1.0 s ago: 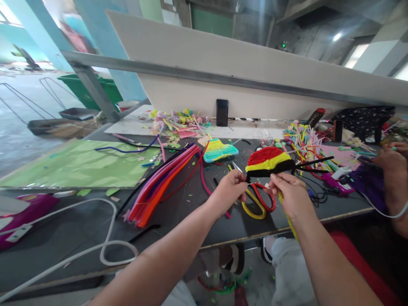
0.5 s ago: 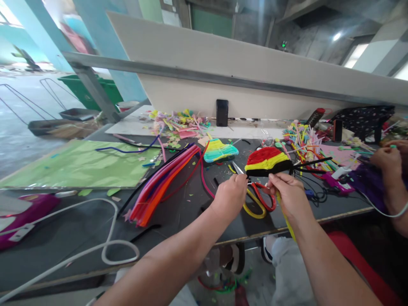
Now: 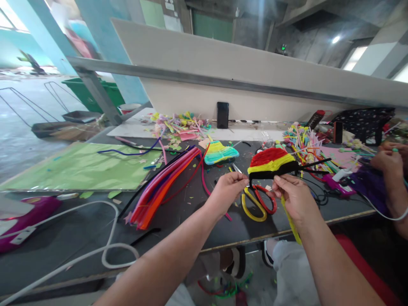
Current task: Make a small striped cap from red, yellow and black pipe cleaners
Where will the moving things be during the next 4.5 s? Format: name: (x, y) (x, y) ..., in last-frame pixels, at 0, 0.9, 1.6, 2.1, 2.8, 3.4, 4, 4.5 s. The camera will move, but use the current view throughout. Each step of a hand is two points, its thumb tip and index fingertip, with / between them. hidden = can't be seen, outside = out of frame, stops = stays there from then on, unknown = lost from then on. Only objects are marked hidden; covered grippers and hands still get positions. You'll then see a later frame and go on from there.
red, yellow and black striped pipe-cleaner cap: (272, 163) (274, 162) (269, 161) (265, 162) (254, 166) (249, 166) (252, 166) (265, 162)
left hand: (250, 180)/(248, 183) (248, 177)/(248, 179) (246, 177)/(245, 178) (245, 174)/(245, 180) (246, 176)/(245, 174) (242, 171)/(239, 170) (244, 172)/(242, 169) (266, 185)/(263, 181)
right hand: (274, 177)/(277, 186) (277, 176)/(279, 184) (268, 176)/(269, 184) (264, 176)/(264, 184) (257, 182)/(256, 187) (272, 176)/(271, 179) (272, 174)/(271, 176) (285, 170)/(286, 173)

